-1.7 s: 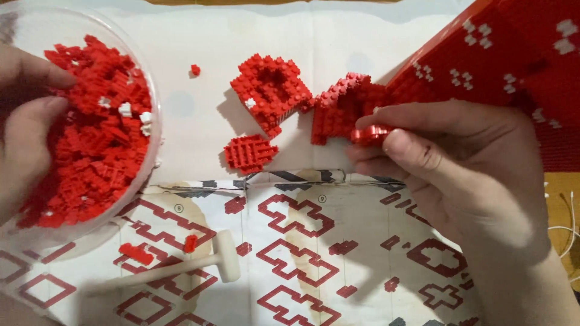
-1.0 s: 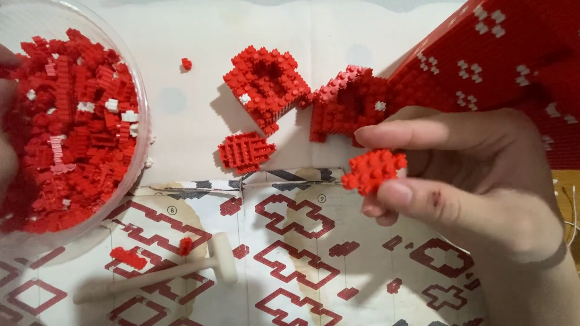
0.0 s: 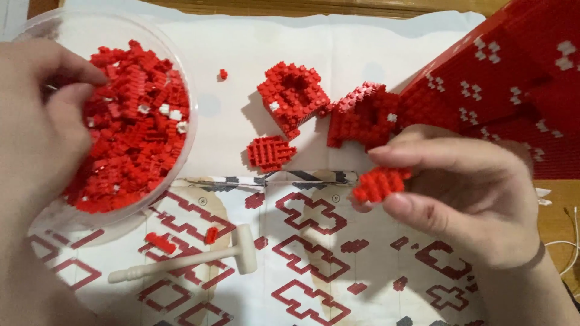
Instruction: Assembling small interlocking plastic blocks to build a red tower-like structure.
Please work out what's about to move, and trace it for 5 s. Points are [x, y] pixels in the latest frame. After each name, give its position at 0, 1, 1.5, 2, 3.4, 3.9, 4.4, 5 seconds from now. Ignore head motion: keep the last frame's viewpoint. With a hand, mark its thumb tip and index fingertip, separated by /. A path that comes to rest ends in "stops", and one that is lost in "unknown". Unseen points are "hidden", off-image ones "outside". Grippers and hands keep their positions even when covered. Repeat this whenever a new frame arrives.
small flat red block assembly: [382, 184] [400, 170] [398, 154] [394, 147] [410, 132] [401, 135] [392, 151] [442, 101]
right hand: [392, 207]/[386, 160] [395, 180]/[401, 147] [390, 177]/[398, 127] [390, 163]/[399, 123] [406, 145]/[409, 119] [396, 153]/[406, 112] [391, 173]/[407, 130] [439, 118]/[442, 75]

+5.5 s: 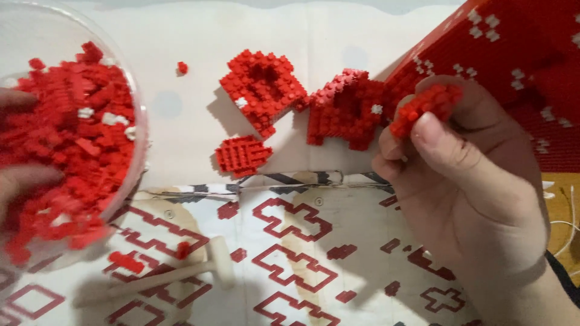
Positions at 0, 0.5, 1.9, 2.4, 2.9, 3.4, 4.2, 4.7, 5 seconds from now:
small flat red block assembly: [426, 107] [377, 118] [387, 226] [415, 212] [398, 221] [381, 203] [397, 178] [423, 139] [424, 130]
small red brick: hidden outside hidden [345, 246] [339, 253] [324, 235] [377, 160] [456, 105] [459, 98]
short red brick: [89, 236] [194, 244] stops
left hand: [56, 174]/[47, 127] outside [340, 272]/[371, 234] [357, 277]/[364, 173] [349, 272]/[377, 221] [333, 249]/[354, 219] [241, 172]/[225, 63] [94, 124]/[96, 111] [86, 129]/[83, 115]
right hand: [422, 126]/[412, 110] [373, 138]/[378, 107] [391, 260]/[394, 168] [424, 237]/[433, 184] [394, 252]/[422, 202] [370, 226]/[408, 193] [399, 203]/[412, 140] [444, 125]/[438, 96] [446, 121]/[441, 85]

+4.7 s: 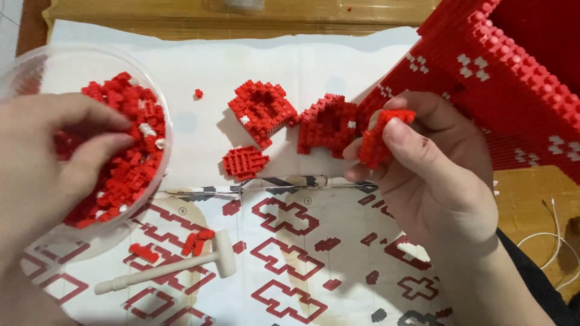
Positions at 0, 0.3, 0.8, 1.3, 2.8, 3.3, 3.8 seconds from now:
small flat red block assembly: [379, 140] [381, 135] [360, 141] [343, 150] [361, 107] [359, 103] [353, 108]
small red brick: [399, 116] [402, 112] [384, 121] hidden [351, 138] [348, 135] [342, 137]
left hand: [128, 134]/[130, 125] [119, 139]/[117, 128] [130, 146]/[125, 142] [104, 133]/[92, 113] [80, 126]/[97, 129] unknown
right hand: [392, 130]/[387, 110] [395, 128]/[390, 103] [383, 133]/[380, 111] [375, 148]/[367, 133] [372, 133]/[363, 85] [367, 131]/[361, 94] [361, 132]/[355, 102]

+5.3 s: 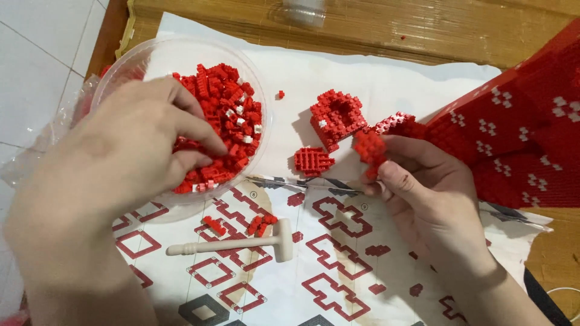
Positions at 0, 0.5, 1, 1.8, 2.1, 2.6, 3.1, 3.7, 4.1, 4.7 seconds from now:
small flat red block assembly: [370, 150] [413, 137] [458, 128] [428, 155] [432, 162] [428, 158] [428, 158] [426, 155] stops
narrow red brick: hidden [222, 106] [283, 129] [410, 177] [419, 176] [417, 171] [417, 171] [417, 170] [418, 171] [414, 177]
left hand: [201, 156]/[220, 152] [208, 110]/[217, 106] unknown
right hand: [385, 168]/[380, 143] [430, 159]/[429, 130] [453, 162]/[465, 140] [434, 186]/[439, 174] [434, 197]/[449, 177] [427, 196]/[444, 175] [428, 194]/[443, 175] [434, 193]/[441, 173] [434, 193]/[446, 173] [433, 194]/[446, 171]

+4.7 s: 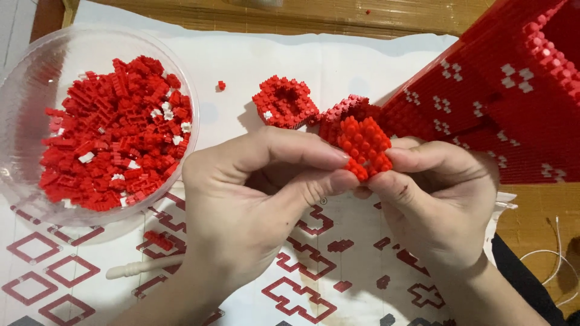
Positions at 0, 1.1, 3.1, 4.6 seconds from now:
small flat red block assembly: [364, 146] [338, 140] [289, 140] [356, 193]
left hand: [351, 177]/[339, 159] [328, 168]/[323, 128] [279, 164]/[282, 137] [340, 238]/[301, 172]
right hand: [382, 184]/[393, 158] [338, 171]/[347, 142] unknown

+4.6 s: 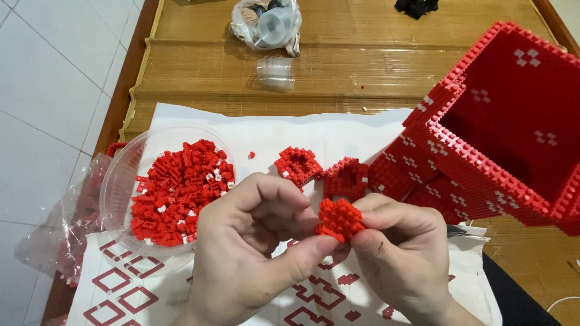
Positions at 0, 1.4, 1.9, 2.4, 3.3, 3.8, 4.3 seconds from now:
small flat red block assembly: [340, 220] [342, 222] [339, 216] [332, 192] [333, 201] [347, 228] [349, 227]
left hand: [331, 246]/[306, 208] [332, 247]/[335, 206] [331, 226]/[328, 208] [328, 209]/[327, 176] [334, 202]/[325, 194] [337, 245]/[348, 216] [336, 244]/[336, 219]
right hand: [363, 239]/[359, 220] [359, 250]/[362, 226] [348, 238]/[354, 213] [340, 207]/[345, 169] [342, 203]/[353, 172] [366, 221]/[340, 198] [358, 240]/[342, 207]

